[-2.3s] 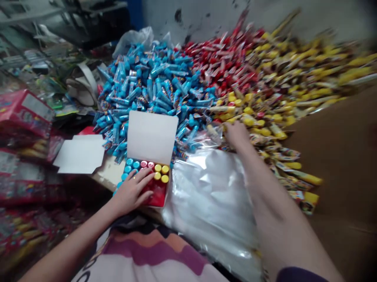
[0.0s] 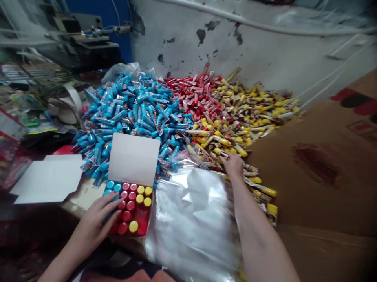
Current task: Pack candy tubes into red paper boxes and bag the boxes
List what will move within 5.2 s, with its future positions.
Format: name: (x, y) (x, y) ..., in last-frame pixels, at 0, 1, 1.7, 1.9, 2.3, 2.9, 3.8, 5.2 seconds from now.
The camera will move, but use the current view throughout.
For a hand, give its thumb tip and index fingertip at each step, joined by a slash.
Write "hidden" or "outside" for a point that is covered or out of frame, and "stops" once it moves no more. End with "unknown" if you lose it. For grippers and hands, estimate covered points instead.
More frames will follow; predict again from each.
yellow candy tube: hidden (136, 199) (138, 201) (138, 202) (135, 209) stops
yellow candy tube: hidden (171, 208) (172, 222) (173, 224) (172, 222) (154, 211) (149, 212) (143, 211)
left hand: (117, 214)/(122, 201) (136, 204)/(140, 197) (134, 209)/(134, 210) (134, 211)/(136, 212) (133, 212)/(138, 212) (135, 221)/(141, 208) (134, 225)/(140, 210) unknown
right hand: (220, 157)/(223, 154) (168, 212)/(178, 194) (168, 224)/(176, 206) (169, 225)/(177, 210) (168, 223)/(175, 208) (154, 216)/(156, 204) (146, 212)/(150, 208) (224, 152)/(232, 151)

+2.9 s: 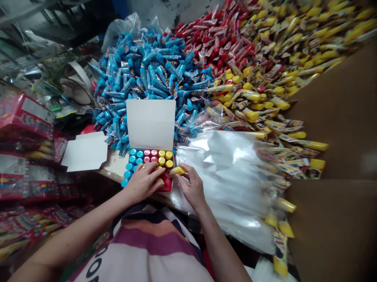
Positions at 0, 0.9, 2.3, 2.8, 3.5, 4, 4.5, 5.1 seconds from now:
yellow candy tube: (178, 171) (173, 172) (168, 171) stops
yellow candy tube: hidden hidden hidden hidden (157, 155) (151, 170) (160, 171) (161, 175)
yellow candy tube: hidden hidden hidden (279, 115) (188, 182) (199, 186) (193, 181) (172, 181)
right hand: (179, 174)/(179, 164) (170, 172)/(174, 169) (257, 107)/(269, 104) (271, 101)/(274, 103) (188, 167)/(187, 155) (208, 168)/(206, 168) (203, 176)/(206, 170) (171, 183)/(169, 176)

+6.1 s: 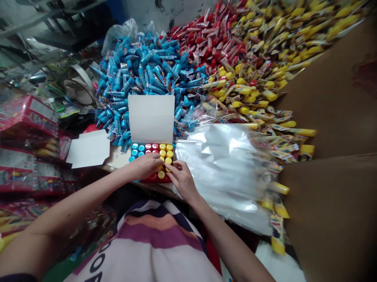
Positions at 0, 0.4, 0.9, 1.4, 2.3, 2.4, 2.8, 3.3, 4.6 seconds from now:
yellow candy tube: hidden hidden hidden hidden (244, 95) (250, 96) (231, 130) (174, 175) (168, 184)
left hand: (159, 167)/(160, 167) (159, 167)/(161, 169) (160, 168)/(163, 170) (164, 168)/(169, 162) (173, 178)/(179, 161) (173, 177)/(179, 161) (167, 174)/(172, 160) (162, 176)/(166, 165) (129, 159)/(126, 147)
right hand: (169, 173)/(164, 164) (174, 176)/(170, 166) (175, 178)/(170, 170) (184, 172)/(178, 165) (243, 96)/(244, 92) (252, 94)/(254, 89) (244, 125)/(245, 119) (174, 178)/(174, 168) (171, 184)/(166, 173)

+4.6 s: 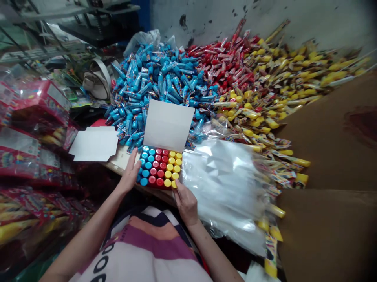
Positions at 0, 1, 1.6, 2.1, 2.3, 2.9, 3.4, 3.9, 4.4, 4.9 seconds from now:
red paper candy box: (159, 168) (153, 176) (151, 177) (147, 182) (146, 185) (151, 181) (152, 177) stops
left hand: (142, 160)/(138, 147) (131, 159)/(137, 151) (135, 174)/(137, 154) (121, 127)/(138, 136) (131, 166)/(135, 166) (134, 169)/(137, 161) (157, 210)/(167, 195) (155, 215)/(164, 200) (124, 187)/(120, 179) (142, 198)/(141, 175)
right hand: (177, 191)/(175, 179) (176, 176)/(182, 163) (179, 170)/(179, 160) (196, 141)/(180, 150) (174, 179)/(174, 171) (170, 178)/(169, 169) (171, 178)/(169, 169) (171, 184)/(168, 176) (170, 186)/(167, 180) (171, 188)/(165, 181)

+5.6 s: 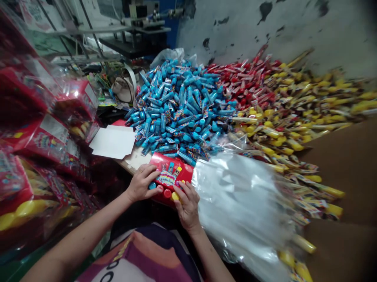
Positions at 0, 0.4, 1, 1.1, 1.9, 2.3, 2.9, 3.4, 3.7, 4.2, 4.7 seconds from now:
clear plastic bag: hidden hidden (223, 141) (225, 139) (188, 119) (166, 127) (171, 123) (172, 124) (168, 133) (157, 134) (157, 139)
left hand: (161, 189)/(161, 174) (157, 187)/(155, 165) (146, 170)/(147, 161) (148, 167)/(149, 158) (168, 123)/(165, 132) (161, 123)/(151, 128) (154, 104)/(146, 104) (154, 100)/(149, 104) (168, 113)/(168, 93) (162, 118)/(166, 120) (144, 126)/(147, 128)
right hand: (178, 198)/(174, 186) (204, 185)/(203, 175) (227, 138)/(226, 133) (233, 130)/(231, 132) (219, 121)/(229, 127) (194, 123)/(192, 106) (208, 130)/(207, 133) (208, 116)/(209, 122) (187, 124)/(188, 129) (168, 130)/(169, 126) (171, 138)/(171, 141)

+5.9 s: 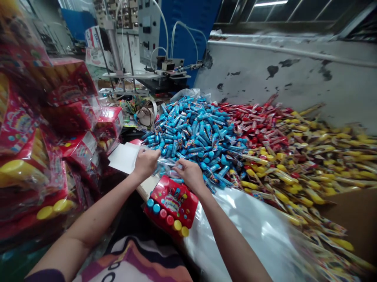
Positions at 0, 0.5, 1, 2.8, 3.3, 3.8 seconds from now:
red paper candy box: (173, 204) (173, 204) (173, 204) (172, 210) (172, 224) (172, 220)
clear plastic bag: (166, 168) (158, 170) (152, 172) (158, 178) (181, 189) (178, 190)
left hand: (156, 157)/(159, 157) (145, 176)/(145, 177) (132, 178)/(136, 176) unknown
right hand: (174, 167)/(174, 168) (174, 161)/(175, 164) (172, 163)/(177, 165) (173, 183)/(172, 188) (192, 213)/(186, 214) (193, 218)/(187, 216)

